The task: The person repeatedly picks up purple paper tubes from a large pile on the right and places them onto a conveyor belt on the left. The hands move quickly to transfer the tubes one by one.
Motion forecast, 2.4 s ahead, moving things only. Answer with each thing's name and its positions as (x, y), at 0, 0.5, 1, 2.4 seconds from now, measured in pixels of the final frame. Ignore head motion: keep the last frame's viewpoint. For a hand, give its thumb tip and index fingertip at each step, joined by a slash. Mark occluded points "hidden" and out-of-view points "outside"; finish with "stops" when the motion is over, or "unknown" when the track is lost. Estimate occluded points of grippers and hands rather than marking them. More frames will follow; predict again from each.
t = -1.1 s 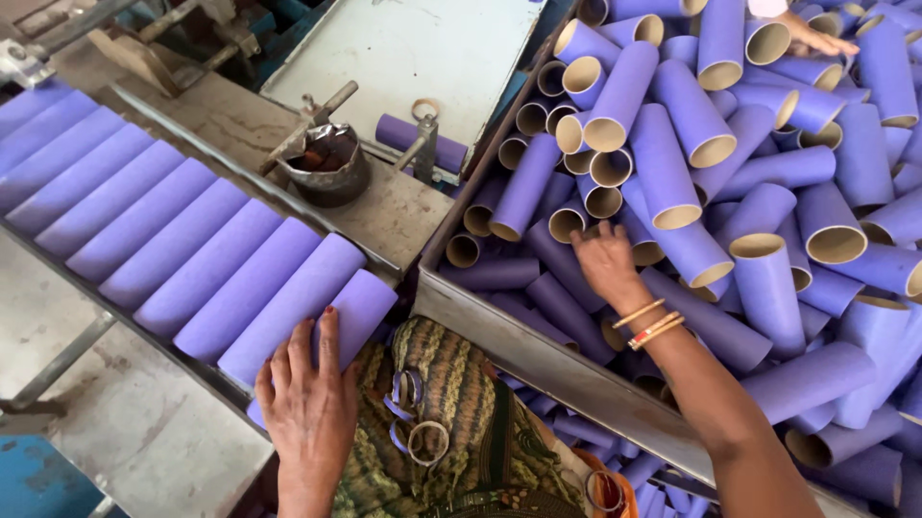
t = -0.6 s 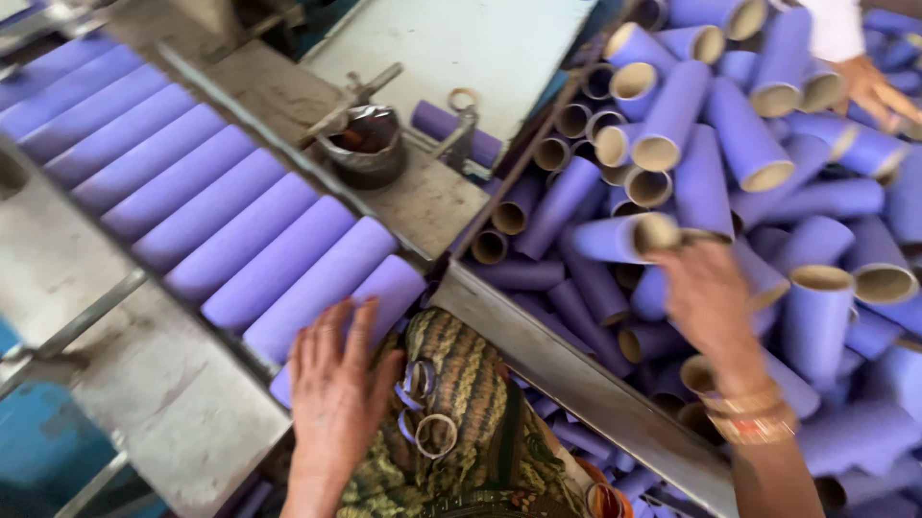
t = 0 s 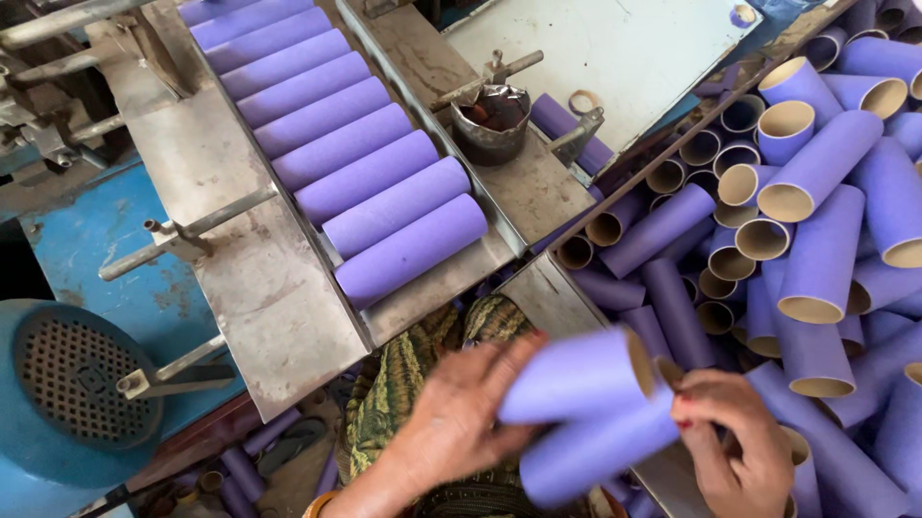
purple paper tube: (573, 377) (448, 278) (409, 276) (409, 276)
purple paper tube: (599, 443) (597, 410) (543, 371) (406, 297)
left hand: (530, 420)/(534, 335) (457, 324)/(452, 266) (518, 424)/(516, 329) (529, 430)/(546, 357)
right hand: (679, 416)/(692, 407) (653, 399)/(649, 387) (620, 332)/(621, 305) (681, 380)/(662, 362)

